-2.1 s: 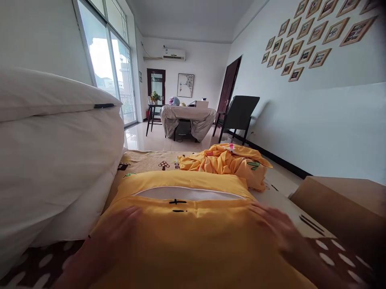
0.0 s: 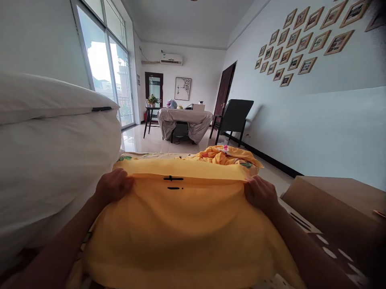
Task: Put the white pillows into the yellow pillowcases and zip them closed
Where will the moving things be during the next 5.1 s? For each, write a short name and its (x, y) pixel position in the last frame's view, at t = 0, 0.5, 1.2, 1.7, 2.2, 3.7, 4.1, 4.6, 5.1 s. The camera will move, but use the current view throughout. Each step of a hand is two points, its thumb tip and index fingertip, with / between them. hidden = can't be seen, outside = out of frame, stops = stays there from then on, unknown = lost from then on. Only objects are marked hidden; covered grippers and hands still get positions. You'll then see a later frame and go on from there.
pillow in yellow pillowcase: (186, 207) (183, 208) (185, 206) (184, 197) (181, 200) (182, 198) (182, 198) stops
left hand: (130, 178)/(121, 185) (142, 191)/(135, 195) (223, 194)/(227, 191) (235, 199)/(238, 200) (232, 199)/(234, 202) (234, 198)/(240, 199) (233, 200)/(239, 200) (231, 202)/(235, 201) (229, 205)/(236, 203)
right hand: (244, 183)/(242, 183) (224, 194)/(228, 198) (241, 200)/(237, 196) (242, 194)/(240, 199) (241, 195)/(239, 198) (240, 196)/(239, 199) (243, 196)/(240, 199) (242, 197)/(240, 199) (240, 195)/(238, 194)

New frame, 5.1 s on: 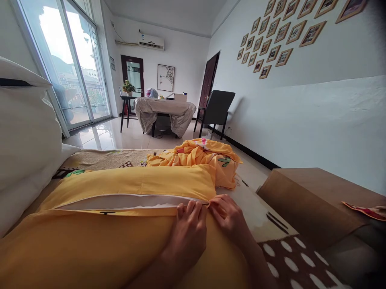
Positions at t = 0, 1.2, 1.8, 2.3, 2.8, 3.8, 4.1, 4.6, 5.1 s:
left hand: (198, 221)/(207, 217) (202, 221)/(210, 212) (205, 219)/(211, 220) (204, 211)/(208, 217) (205, 212)/(207, 220) (199, 208)/(203, 216) (190, 206)/(193, 214) (188, 208)/(193, 216) (187, 209)/(190, 217)
right hand: (212, 205)/(210, 204) (213, 203)/(213, 209) (213, 206)/(211, 212) (215, 208)/(212, 213) (214, 211)/(212, 214) (211, 209)/(211, 213) (213, 207)/(209, 203) (202, 209)/(198, 208) (204, 210)/(202, 214)

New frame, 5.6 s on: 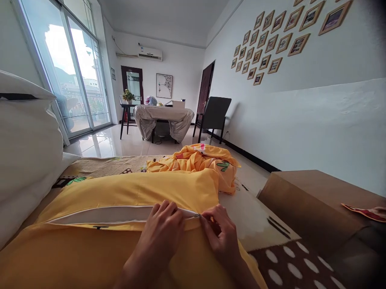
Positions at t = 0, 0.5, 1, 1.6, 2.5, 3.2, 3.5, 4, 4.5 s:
pillow in yellow pillowcase: (127, 230) (127, 229) (127, 228) (128, 229) (130, 229) (130, 228) (132, 228) (131, 238) (114, 266)
left hand: (180, 218)/(182, 225) (174, 215)/(181, 225) (162, 211)/(164, 223) (151, 220)/(164, 221) (193, 217)/(195, 225) (178, 214)/(181, 225) (179, 218)/(184, 232) (162, 225)/(169, 235) (150, 287)/outside
right hand: (204, 215)/(203, 222) (204, 216)/(204, 223) (204, 218)/(203, 224) (204, 217)/(203, 223) (202, 217)/(202, 224) (202, 219)/(201, 224) (193, 221)/(187, 213) (199, 225)/(193, 224) (177, 260)/(168, 276)

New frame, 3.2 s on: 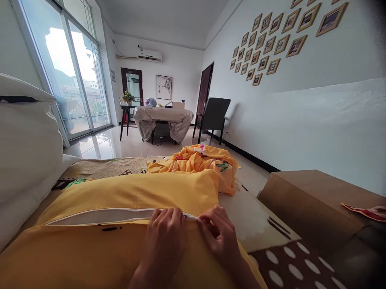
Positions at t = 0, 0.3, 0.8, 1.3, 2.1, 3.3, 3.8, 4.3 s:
pillow in yellow pillowcase: (130, 230) (132, 230) (131, 239) (114, 268) (112, 262) (116, 262) (100, 269) (105, 264)
left hand: (177, 215)/(181, 226) (179, 219)/(184, 233) (161, 226)/(168, 236) (149, 288)/outside (116, 287)/outside (113, 246)/(112, 260) (41, 280)/outside (51, 261)/(54, 274)
right hand: (202, 219)/(201, 225) (192, 222)/(186, 214) (198, 226)/(193, 225) (176, 261)/(167, 277) (158, 276)/(139, 270) (130, 256)/(118, 257) (93, 262)/(84, 266) (101, 250)/(93, 264)

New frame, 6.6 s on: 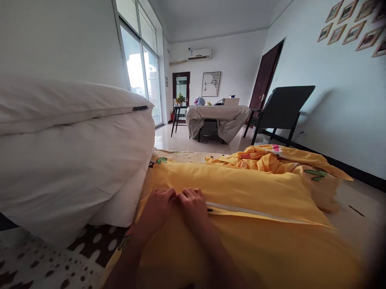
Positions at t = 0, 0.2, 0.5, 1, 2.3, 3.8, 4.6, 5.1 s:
left hand: (174, 194)/(174, 203) (175, 191)/(175, 199) (175, 192)/(176, 200) (170, 196)/(171, 204) (161, 198)/(159, 204) (160, 198)/(165, 197) (166, 189)/(157, 197) (158, 181)/(154, 194)
right hand: (180, 198)/(177, 200) (184, 200)/(177, 195) (183, 198)/(177, 198) (175, 200)/(176, 204) (171, 204)/(173, 210) (174, 206)/(168, 209) (252, 215)/(250, 212) (315, 196)/(312, 201)

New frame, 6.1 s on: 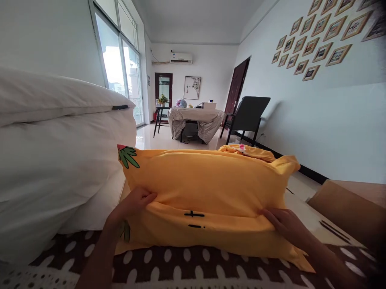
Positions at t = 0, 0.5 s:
pillow in yellow pillowcase: (208, 201) (213, 210)
left hand: (157, 194)/(143, 202) (141, 233)/(126, 245)

